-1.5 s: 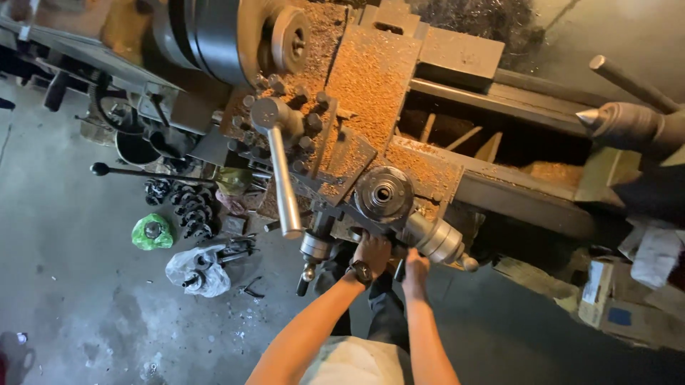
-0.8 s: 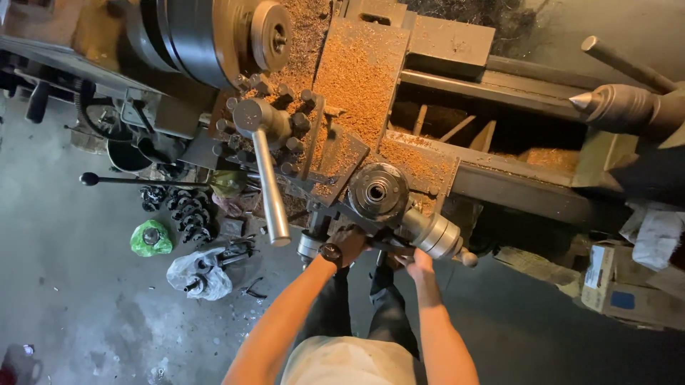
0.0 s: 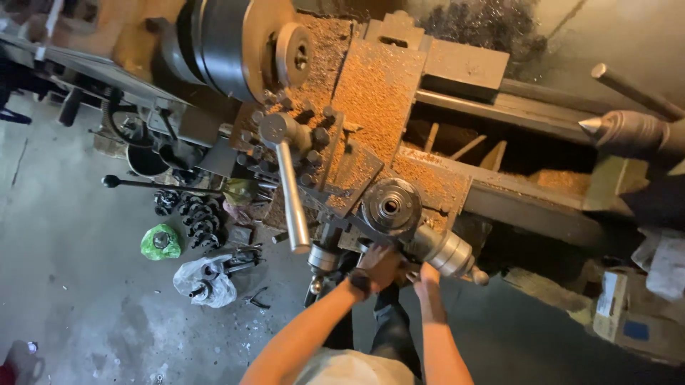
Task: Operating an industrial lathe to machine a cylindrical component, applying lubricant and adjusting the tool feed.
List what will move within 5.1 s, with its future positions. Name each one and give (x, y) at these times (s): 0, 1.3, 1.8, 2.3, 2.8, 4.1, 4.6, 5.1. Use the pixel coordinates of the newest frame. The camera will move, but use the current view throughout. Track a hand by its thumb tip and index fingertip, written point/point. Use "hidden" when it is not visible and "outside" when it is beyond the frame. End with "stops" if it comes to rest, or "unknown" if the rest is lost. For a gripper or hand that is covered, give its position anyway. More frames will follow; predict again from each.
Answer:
round metal disc with hollow shaft: (391, 206) (391, 206) (391, 206) (391, 206) (400, 175) (329, 71) (309, 66) (319, 75)
dark carriage handwheel: (394, 260) (396, 255) (403, 263) (399, 244) stops
left hand: (401, 267)/(400, 255) (425, 299)/(428, 281) (387, 287)/(392, 277) (155, 126)/(138, 129) (143, 85)/(131, 69) outside outside outside
right hand: (427, 251)/(420, 252) (390, 282)/(389, 279) (401, 279)/(404, 276) (519, 271)/(516, 272) (395, 185)/(408, 181) (333, 78)/(338, 65) (315, 71)/(319, 66) (327, 76)/(330, 73)

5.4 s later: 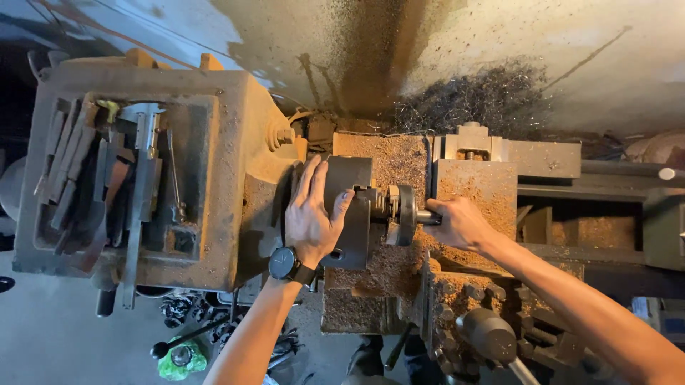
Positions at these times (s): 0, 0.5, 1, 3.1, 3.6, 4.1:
round metal disc with hollow shaft: (409, 215) (624, 272) (552, 332) (512, 331) stops
dark carriage handwheel: (504, 351) (504, 351) (504, 351) (474, 366) (483, 356) (490, 353)
left hand: (350, 191)/(323, 161) (355, 186)/(332, 166) (323, 251)/(307, 230) (452, 374)/(436, 353) (450, 335)/(439, 330) (464, 345)/(447, 341)
right hand: (436, 221)/(433, 213) (638, 295)/(656, 286) (570, 360)/(585, 350) unknown

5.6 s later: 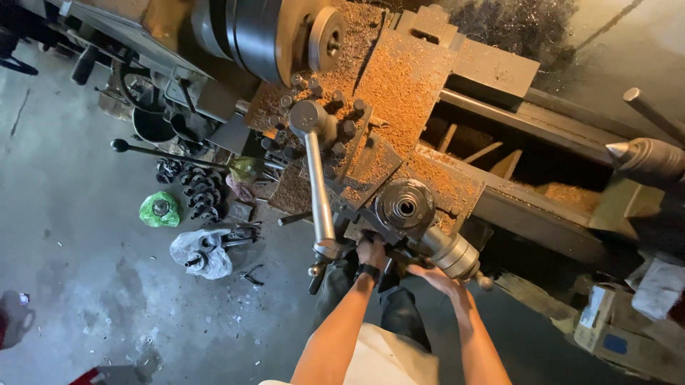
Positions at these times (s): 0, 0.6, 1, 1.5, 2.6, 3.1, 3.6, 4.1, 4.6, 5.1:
round metal disc with hollow shaft: (406, 206) (406, 206) (406, 206) (406, 206) (340, 167) (409, 128) (354, 56) (355, 68) (347, 66) (450, 82)
round steel lathe chuck: (272, 30) (272, 30) (272, 30) (272, 30) (267, 26) (293, 37) (280, 37) (276, 17) (274, 19) (270, 17)
dark carriage handwheel: (396, 255) (389, 242) (393, 252) (372, 243) (366, 235) stops
left hand: (375, 234)/(367, 233) (393, 240)/(359, 232) (372, 226)/(368, 229) (364, 249)/(361, 243) (209, 0)/outside outside outside outside outside outside
right hand: (410, 267)/(425, 253) (396, 263)/(401, 249) (409, 261)/(416, 247) (367, 246)/(389, 248) (354, 179)/(373, 159) (428, 155)/(439, 153) (375, 75)/(377, 61) (377, 74)/(375, 66) (374, 75)/(367, 65) (452, 106)/(473, 82)

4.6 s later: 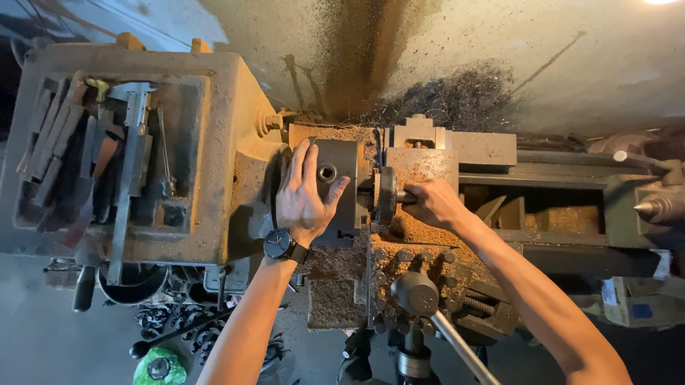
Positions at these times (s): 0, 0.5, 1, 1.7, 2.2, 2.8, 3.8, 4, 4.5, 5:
round metal disc with hollow shaft: (389, 196) (503, 198) (501, 320) (539, 325) stops
dark carriage handwheel: (458, 344) (458, 344) (458, 344) (440, 342) (467, 335) (475, 324) outside stops
cross-slide crank with silver dial: (413, 370) (413, 370) (413, 370) (436, 384) (452, 372) outside outside stops
square tool post with bolts: (415, 291) (415, 291) (415, 291) (415, 291) (415, 291) (415, 291) (437, 296) (450, 301) (455, 310) (455, 310)
long steel clamping lever: (457, 344) (457, 344) (457, 344) (457, 344) (457, 344) (457, 344) (457, 344) (457, 344) (547, 298) (552, 307)
left hand: (346, 178)/(312, 144) (348, 179)/(315, 145) (341, 178)/(315, 151) outside (528, 384)/(524, 370) outside (393, 301)/(394, 255) (410, 380)/(410, 317) (376, 373)/(372, 337) (377, 358)/(373, 333)
right hand: (416, 197)/(404, 188) (517, 222)/(524, 196) (505, 323)/(520, 317) (462, 355)/(467, 354) (448, 344)/(453, 326) (438, 341)/(441, 339) (460, 312)/(490, 298) (494, 285)/(501, 260) (606, 286)/(595, 248) (586, 302)/(573, 258)

